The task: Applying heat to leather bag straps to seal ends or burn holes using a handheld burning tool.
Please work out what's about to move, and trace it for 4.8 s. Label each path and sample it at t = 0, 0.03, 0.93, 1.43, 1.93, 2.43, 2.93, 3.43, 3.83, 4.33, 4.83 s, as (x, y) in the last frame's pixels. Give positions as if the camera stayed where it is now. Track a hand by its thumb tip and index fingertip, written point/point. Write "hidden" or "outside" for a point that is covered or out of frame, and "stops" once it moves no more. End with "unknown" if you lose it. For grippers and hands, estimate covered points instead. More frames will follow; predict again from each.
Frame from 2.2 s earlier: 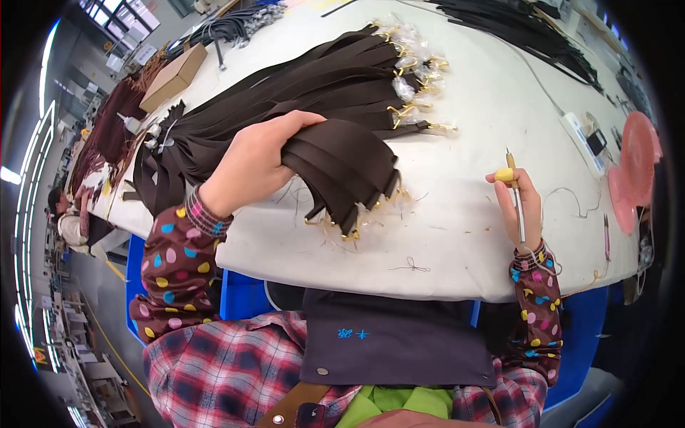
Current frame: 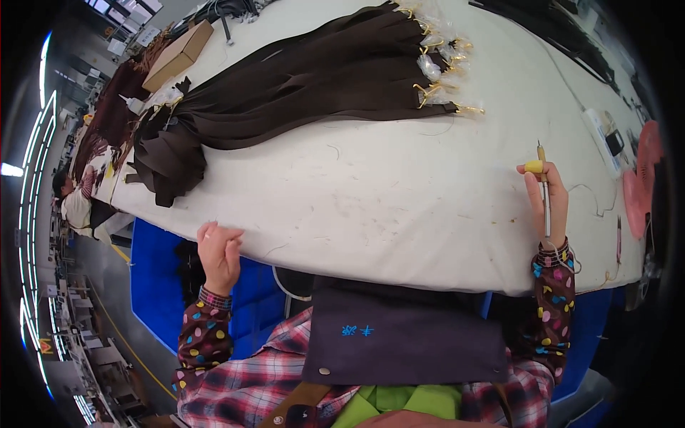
handheld burning tool: (545, 190) (544, 191) (535, 188) (514, 157) (522, 165) (515, 167) (504, 181) (511, 179) (498, 183) (508, 188) (507, 169)
large tied bundle of brown straps: (294, 86) (294, 86) (294, 86) (314, 73) (332, 79) (336, 115) (318, 93) (303, 98) (333, 101) stops
brown strap with gold clasp: hidden hidden (392, 93) (392, 93) (392, 93) (392, 93) (392, 93) (392, 93) (348, 149) (397, 139) (388, 145)
left hand: (247, 247)/(246, 230) (252, 235)/(252, 218) (367, 128)/(381, 115) (356, 107)/(368, 93) (362, 30)/(347, 23) (376, 47)/(365, 37) (406, 160)/(410, 141) (452, 140)/(449, 123) (428, 194)/(434, 167) (442, 197)/(445, 178) (440, 183)/(432, 176)
right hand: (529, 175)/(528, 171) (528, 174)/(528, 170) (518, 174)/(518, 170) (499, 146)/(497, 140) (503, 157)/(506, 150) (492, 162)/(500, 145) (482, 185)/(489, 161) (485, 182)/(494, 157) (480, 182)/(488, 162) (487, 176)/(484, 161) (469, 171)/(480, 170)

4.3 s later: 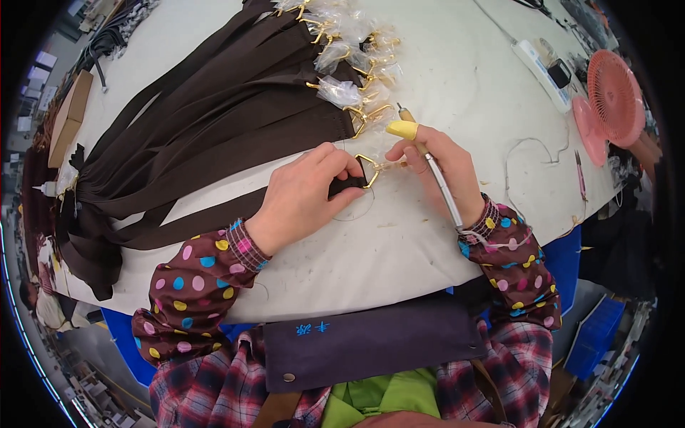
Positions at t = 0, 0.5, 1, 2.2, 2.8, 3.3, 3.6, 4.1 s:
handheld burning tool: (431, 164) (424, 146) (421, 151) (417, 149) (413, 150) (416, 149) (415, 141) (413, 140)
brown strap with gold clasp: (246, 207) (246, 204) (249, 203) (269, 196) stops
left hand: (354, 192)/(351, 172) (346, 181)/(335, 175) (342, 167)/(329, 166) (339, 200)/(341, 178) (340, 181)/(336, 174) (344, 174)/(340, 166) (343, 155)/(333, 154) (342, 154)/(331, 152)
right hand: (402, 155)/(394, 138) (376, 162)/(390, 154) (371, 170)/(391, 158) (372, 169)/(384, 162) (368, 172)/(380, 162) (368, 169)/(381, 158) (368, 153)/(387, 141) (366, 155)/(385, 142)

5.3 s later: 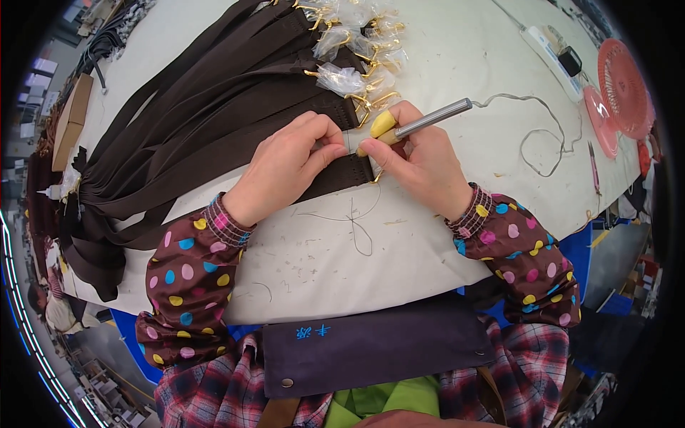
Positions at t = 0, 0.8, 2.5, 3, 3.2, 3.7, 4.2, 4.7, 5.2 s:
handheld burning tool: (414, 126) (424, 120) (409, 172) (417, 179) (436, 224) (441, 209) (471, 211) (469, 204) (470, 211)
large tied bundle of brown straps: (209, 110) (209, 110) (190, 117) (189, 116) (184, 113) (183, 112) (178, 115) (183, 111) (181, 96)
brown strap with gold clasp: (257, 195) (255, 194) (261, 174) (269, 183) (260, 217) (258, 215) (268, 207) (275, 200) (281, 206)
brown strap with gold clasp: hidden hidden hidden hidden (271, 127) (271, 127) (271, 127) (253, 141) (248, 145)
left hand: (340, 150)/(333, 145) (332, 163)/(318, 150) (281, 60)/(277, 59) (303, 71)/(302, 62) (280, 53)/(279, 39) (263, 99)/(293, 47) (230, 61)/(240, 11) (341, 119)/(323, 82) (283, 86)/(284, 39)
right hand: (362, 145)/(382, 133) (376, 132)/(389, 125) (390, 167)/(384, 155) (411, 180)/(407, 176) (424, 226)/(419, 219) (428, 215)/(422, 208) (454, 217)/(453, 210) (453, 210)/(451, 201) (453, 217)/(452, 210)

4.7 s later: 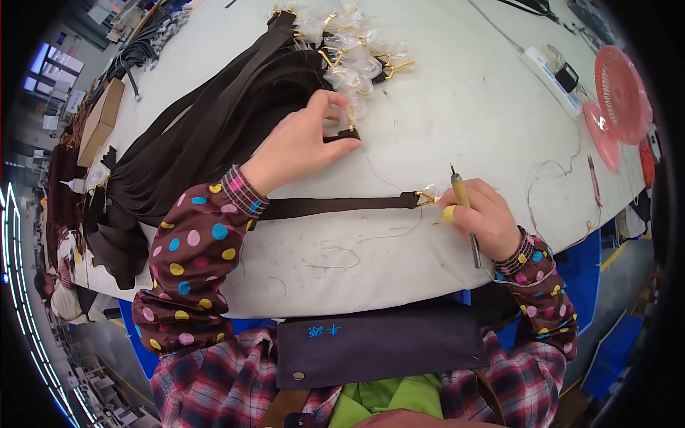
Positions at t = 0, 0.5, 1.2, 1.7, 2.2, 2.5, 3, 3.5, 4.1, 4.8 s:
handheld burning tool: (467, 216) (468, 223) (429, 165) (436, 169) (429, 175) (437, 150) (430, 164) (428, 165) (433, 159) (432, 159)
left hand: (355, 140)/(340, 108) (306, 109)/(308, 70) (318, 115)/(331, 105) (335, 197)/(326, 182) (353, 204)/(358, 177) (355, 202)/(353, 191) (361, 196)/(354, 189) (360, 194)/(354, 186) (365, 189)/(365, 180) (367, 185)/(366, 178)
right hand: (453, 222)/(450, 213) (453, 229)/(451, 221) (419, 166)/(413, 160) (418, 164)/(414, 159) (405, 167)/(399, 154) (393, 167)/(390, 160) (388, 184)/(398, 173) (388, 184)/(399, 173) stops

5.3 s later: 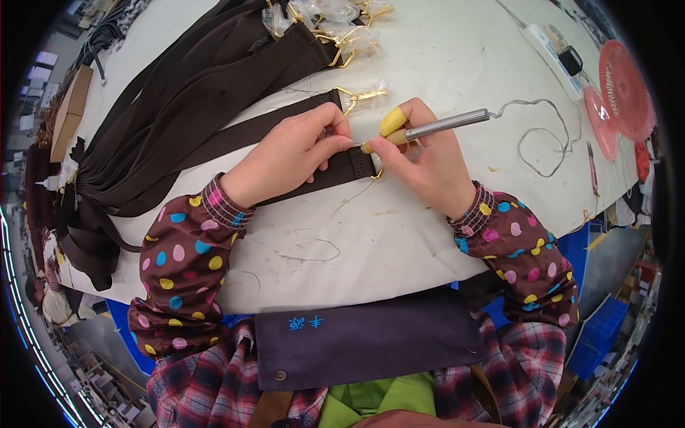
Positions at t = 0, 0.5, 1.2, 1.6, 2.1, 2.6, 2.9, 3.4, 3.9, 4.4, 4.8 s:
handheld burning tool: (425, 129) (421, 130) (433, 127) (445, 126) (439, 125) (428, 128) (426, 130) (437, 133) (397, 117) (400, 158) (395, 145)
brown strap with gold clasp: (273, 193) (273, 191) (272, 190) (275, 190) (275, 190) (274, 189) (274, 190) (252, 202) (272, 244) stops
brown strap with gold clasp: (241, 134) (241, 134) (241, 134) (241, 134) (241, 134) (241, 134) (241, 134) (241, 134) (232, 141) (236, 184) (229, 177)
right hand: (370, 144)/(390, 128) (366, 145)/(385, 126) (377, 138)/(395, 126) (391, 128)/(407, 123) (385, 132)/(402, 125) (374, 139)/(392, 125) (374, 139)/(393, 124) (386, 139)/(401, 131) (369, 112)/(366, 94) (382, 157)/(378, 148) (374, 143)/(372, 131)

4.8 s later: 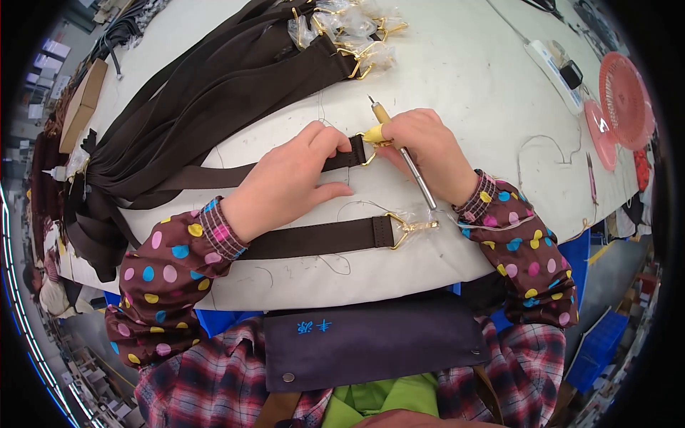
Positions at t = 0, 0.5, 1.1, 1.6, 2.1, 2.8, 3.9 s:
handheld burning tool: (405, 153) (421, 116) (426, 129) (427, 129) (405, 155) (406, 141) (397, 160)
left hand: (343, 186)/(340, 154) (340, 167)/(335, 157) (341, 168)/(337, 161) (341, 166)/(335, 158) (338, 168)/(343, 140) (334, 151)/(349, 144) (331, 191)/(343, 188)
right hand: (384, 151)/(383, 139) (368, 138)/(381, 130) (374, 144)/(390, 135) (374, 145)/(388, 134) (384, 157)/(382, 142) (375, 140)/(381, 126) (381, 151)/(378, 149)

